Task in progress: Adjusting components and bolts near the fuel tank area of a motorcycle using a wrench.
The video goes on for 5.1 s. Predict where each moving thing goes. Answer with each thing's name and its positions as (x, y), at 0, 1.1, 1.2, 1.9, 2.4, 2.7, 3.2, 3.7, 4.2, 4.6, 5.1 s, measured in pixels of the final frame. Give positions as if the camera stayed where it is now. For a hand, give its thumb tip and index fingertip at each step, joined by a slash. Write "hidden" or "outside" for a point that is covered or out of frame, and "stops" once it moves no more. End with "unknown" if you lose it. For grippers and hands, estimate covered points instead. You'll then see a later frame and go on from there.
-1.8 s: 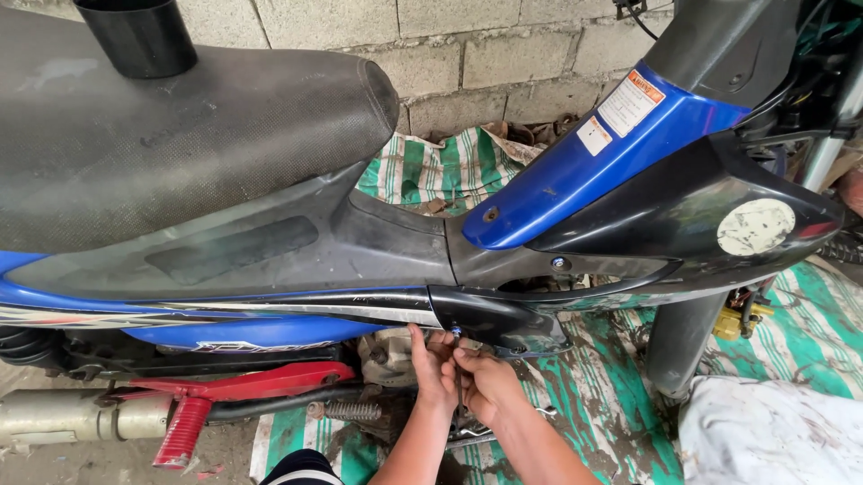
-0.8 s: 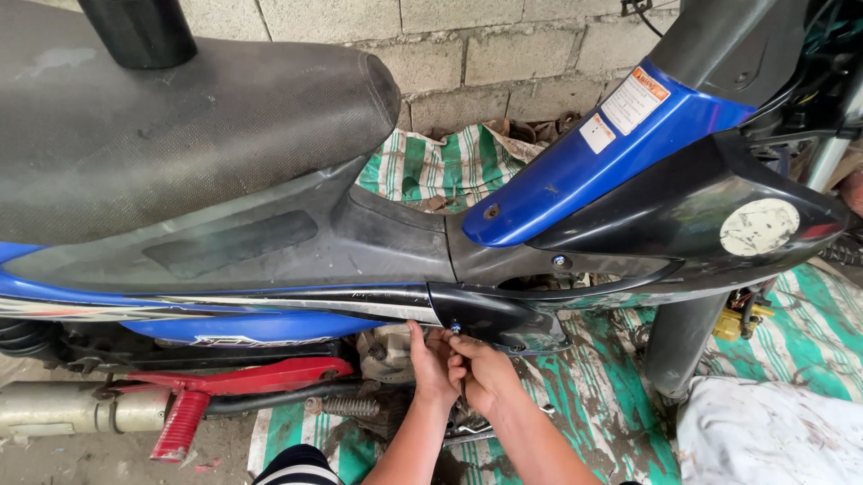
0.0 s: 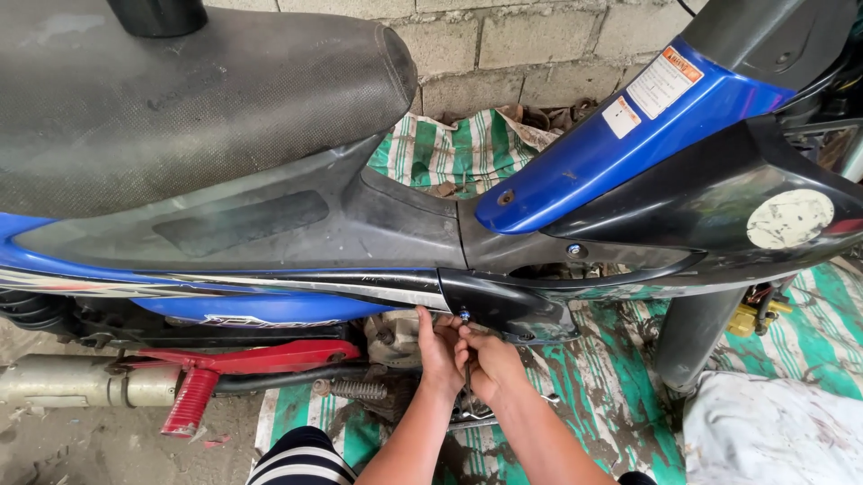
left hand: (416, 306)/(454, 324) (452, 298)/(459, 323) (460, 299)/(458, 326) (468, 309)/(462, 311) stops
right hand: (466, 335)/(461, 327) (460, 325)/(463, 325) (462, 325)/(463, 325) (456, 318)/(459, 324) (463, 406)/(473, 375) (469, 395)/(480, 394) (470, 382)/(457, 382) (471, 398)/(474, 395) (459, 400)/(466, 396) (456, 400)/(470, 395) (465, 385)/(472, 380)

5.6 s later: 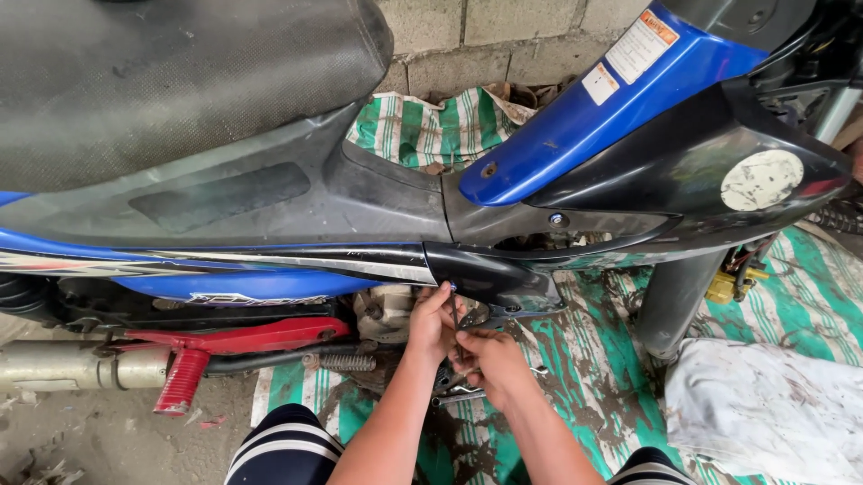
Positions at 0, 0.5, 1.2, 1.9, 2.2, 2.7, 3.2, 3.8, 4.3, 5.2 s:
right hand: (459, 336)/(455, 342) (453, 326)/(456, 333) (454, 317)/(462, 327) (453, 316)/(453, 313) (453, 314)/(453, 317) (449, 314)/(450, 317) (453, 307)/(447, 317) (449, 306)/(451, 321) (448, 305)/(453, 313) (451, 375)/(470, 344)

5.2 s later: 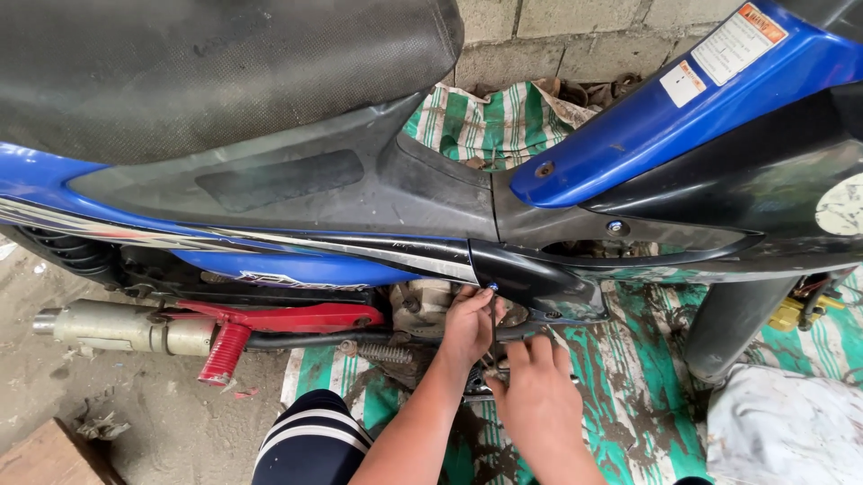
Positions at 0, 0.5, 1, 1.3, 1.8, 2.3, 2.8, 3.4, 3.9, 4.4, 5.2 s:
right hand: (488, 382)/(510, 352) (502, 374)/(513, 364) (480, 370)/(497, 351) (496, 361)/(490, 354) (497, 373)/(505, 358) (501, 374)/(512, 362) (496, 364)/(496, 363) (491, 362)/(491, 391) (493, 358)/(477, 381) (496, 353)/(477, 371) (496, 352)/(483, 370)

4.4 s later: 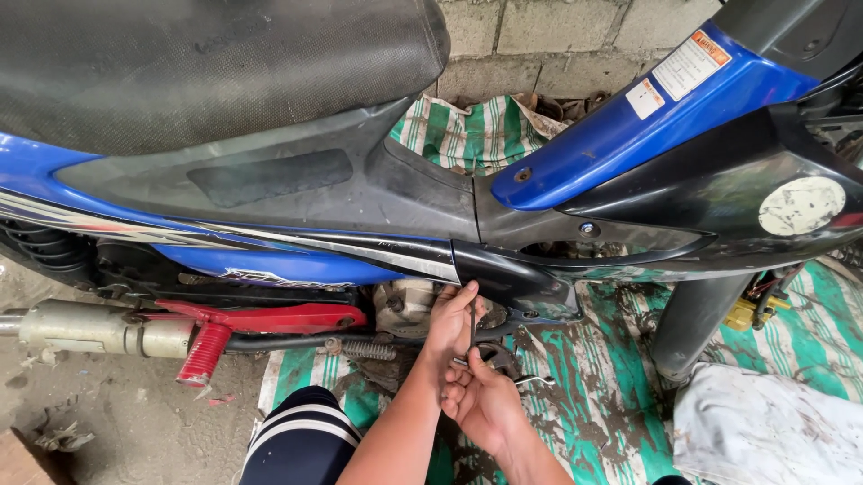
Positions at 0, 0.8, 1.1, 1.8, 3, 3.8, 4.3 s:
L-shaped hex wrench: (473, 327) (469, 330) (468, 329) (465, 328) (491, 337) stops
left hand: (476, 283)/(458, 296) (473, 283)/(457, 296) (473, 282)/(456, 297) (471, 282)/(452, 297) (469, 284)/(457, 295) (456, 273)/(429, 280) (463, 240)/(417, 276)
right hand: (473, 349)/(456, 366) (474, 348)/(461, 365) (470, 347)/(458, 363) (464, 347)/(453, 359) (488, 376)/(478, 391) (488, 370)/(487, 393) (479, 382)/(494, 406)

